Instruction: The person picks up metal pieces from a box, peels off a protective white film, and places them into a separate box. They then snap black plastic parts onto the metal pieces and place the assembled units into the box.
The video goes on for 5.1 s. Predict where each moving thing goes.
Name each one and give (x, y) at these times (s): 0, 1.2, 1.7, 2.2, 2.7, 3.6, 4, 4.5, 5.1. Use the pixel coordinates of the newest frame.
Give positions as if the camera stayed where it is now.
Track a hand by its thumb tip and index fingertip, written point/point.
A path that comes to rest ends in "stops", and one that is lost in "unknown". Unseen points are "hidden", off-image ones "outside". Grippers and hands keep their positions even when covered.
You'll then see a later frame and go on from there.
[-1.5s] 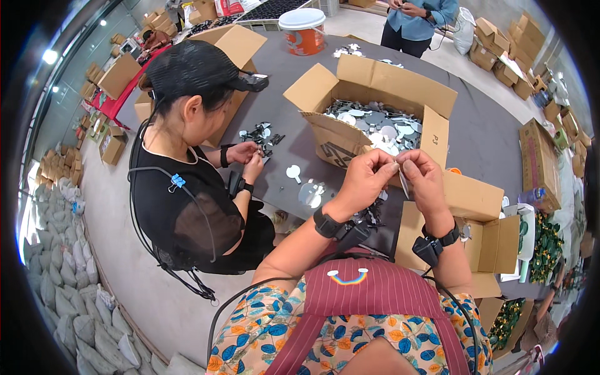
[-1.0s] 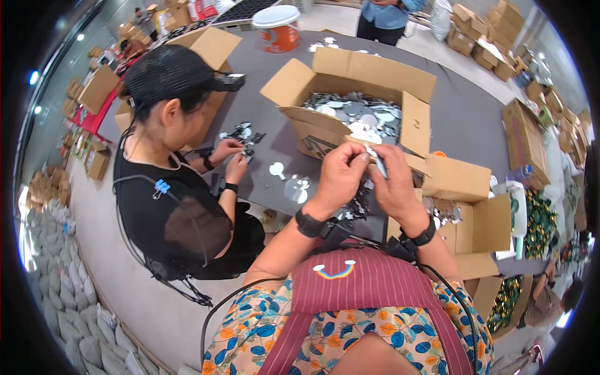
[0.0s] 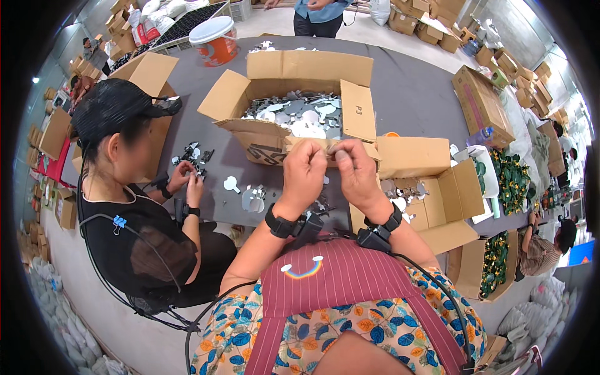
round metal piece with tab: (334, 152) (349, 170) (354, 168) (357, 169) (361, 156) (360, 147) (359, 151) (372, 169) (371, 170)
left hand: (321, 150)/(319, 159) (333, 135)/(339, 133) (346, 143)/(353, 139) (348, 145)/(358, 139) (355, 140)/(355, 126) (355, 141)/(359, 140) (356, 144)/(361, 147) (368, 148)/(365, 159) (371, 159)/(365, 172)
right hand: (344, 148)/(342, 149) (351, 147)/(341, 146) (359, 144)/(347, 142) (362, 146)/(351, 144) (364, 144)/(359, 137) (364, 148)/(364, 139) (364, 153)/(366, 142) (381, 148)/(372, 142) (386, 148)/(371, 150)

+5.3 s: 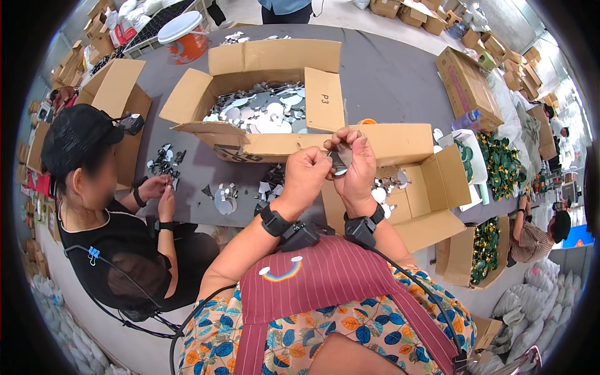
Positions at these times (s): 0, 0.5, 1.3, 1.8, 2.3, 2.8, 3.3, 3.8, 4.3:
round metal piece with tab: (341, 159) (375, 155) (399, 175) hidden hidden hidden hidden hidden hidden
round metal piece with tab: hidden hidden hidden hidden (270, 115) (287, 158) (309, 171) (311, 168) (315, 172)
thin protective film: (335, 163) (351, 167) (273, 179) hidden hidden hidden hidden hidden hidden
left hand: (329, 158)/(324, 170) (335, 175)/(324, 184) (282, 193)/(283, 187) (278, 194)/(284, 188) (259, 170)/(261, 162) (285, 127)/(287, 130) (298, 139)/(305, 143) (301, 145)/(311, 142) (302, 145)/(303, 154)
right hand: (366, 138)/(349, 141) (408, 141)/(395, 141) (399, 168)/(400, 167) (288, 123)/(286, 123) (285, 98)/(281, 95) (299, 125)/(294, 122) (313, 137)/(310, 135) (315, 139)/(316, 143) (316, 144)/(314, 148)

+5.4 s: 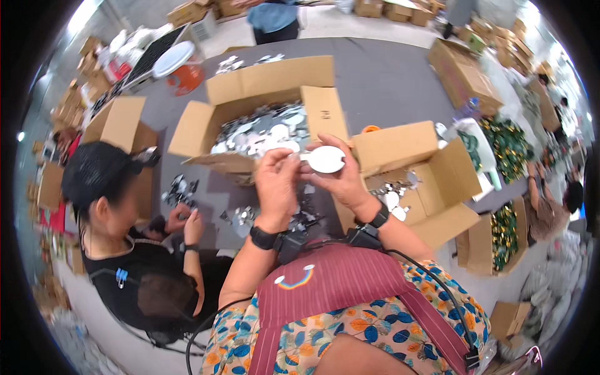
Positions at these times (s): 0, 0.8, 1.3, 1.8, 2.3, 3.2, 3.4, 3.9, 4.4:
round metal piece with tab: (325, 159) (321, 170) (325, 182) (324, 192) (326, 184) (344, 167) (343, 168) (371, 148) (346, 163)
left hand: (289, 158)/(286, 153) (304, 151)/(298, 168) (312, 147)/(317, 158) (321, 162)/(322, 161) (323, 159)/(329, 156) (327, 156)/(334, 166) (334, 155)/(335, 165) (321, 162)/(315, 169) (345, 165)/(336, 180)
right hand: (309, 175)/(316, 138) (320, 174)/(326, 159) (333, 162)/(325, 160) (327, 165)/(316, 159) (333, 161)/(321, 154) (362, 156)/(355, 147) (356, 161)/(349, 152) (392, 137)/(385, 131) (367, 158)/(357, 149)

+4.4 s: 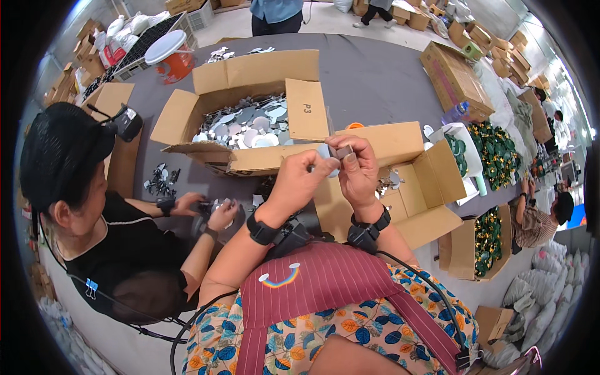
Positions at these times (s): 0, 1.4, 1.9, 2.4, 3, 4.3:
round metal piece with tab: (331, 157) (334, 156) (359, 165) (392, 177) hidden hidden
thin protective film: hidden (323, 151) (339, 170) hidden hidden hidden
left hand: (330, 159)/(320, 175) (315, 157)/(313, 151) (327, 174)/(327, 169) (276, 202)/(277, 202) (232, 183)/(233, 183) (243, 183)/(244, 181)
right hand: (353, 154)/(344, 145) (349, 156)/(347, 146) (386, 161)/(384, 153) (392, 171)/(392, 169) (297, 87)/(295, 86) (319, 128)/(317, 126)

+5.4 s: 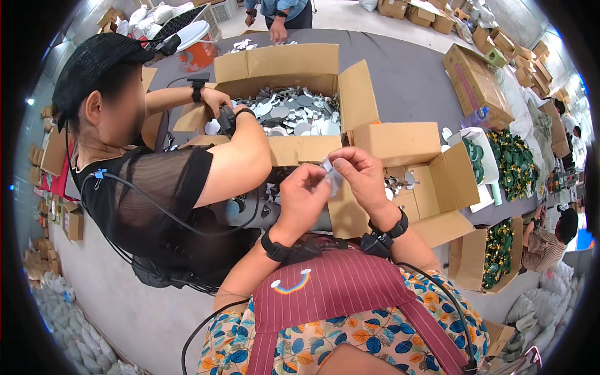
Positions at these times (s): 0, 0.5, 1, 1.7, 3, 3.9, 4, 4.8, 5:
round metal piece with tab: (331, 176) (335, 180) (336, 177) (329, 171) (329, 169) (345, 195) (346, 195) (354, 199) (355, 202)
left hand: (328, 181)/(326, 175) (316, 159)/(318, 165) (318, 164)/(321, 170) (307, 155)/(316, 150) (319, 152)/(317, 166) (342, 168)/(348, 164) (343, 169)/(350, 165) (354, 175)/(361, 171) (356, 177)/(362, 172)
right hand: (335, 165)/(335, 155) (340, 159)/(330, 172) (344, 152)/(331, 167) (331, 151)/(315, 161) (328, 169)/(331, 156) (351, 171)/(339, 169) (353, 171)/(340, 169) (363, 175)/(351, 173) (363, 177)/(349, 174)

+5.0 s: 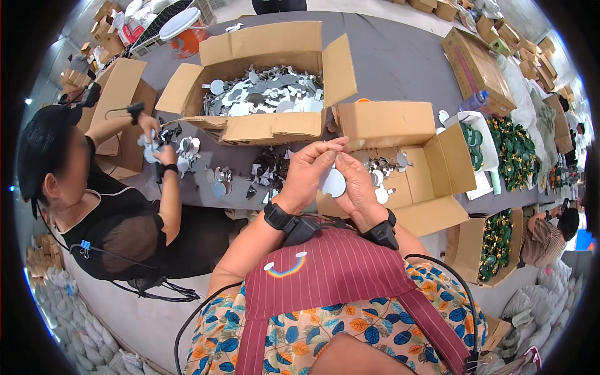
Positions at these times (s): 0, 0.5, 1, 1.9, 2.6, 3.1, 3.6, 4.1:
round metal piece with tab: (333, 181) (342, 170) (340, 170) (350, 173) (331, 158) (336, 161) (358, 165) (393, 170)
thin protective film: hidden hidden hidden hidden (329, 154) (334, 161) (339, 164) (285, 172)
left hand: (333, 154)/(340, 149) (324, 150)/(326, 148) (339, 159)/(338, 166) (349, 159)/(345, 169) (327, 158)/(322, 158) (330, 160)/(329, 172) (329, 168)/(326, 174) (281, 180)/(290, 169)
right hand: (342, 154)/(327, 151) (355, 154)/(344, 147) (344, 171)/(342, 159) (357, 164)/(355, 154) (342, 155)/(342, 149) (343, 158)/(341, 150) (380, 162)/(376, 156) (396, 170)/(396, 171)

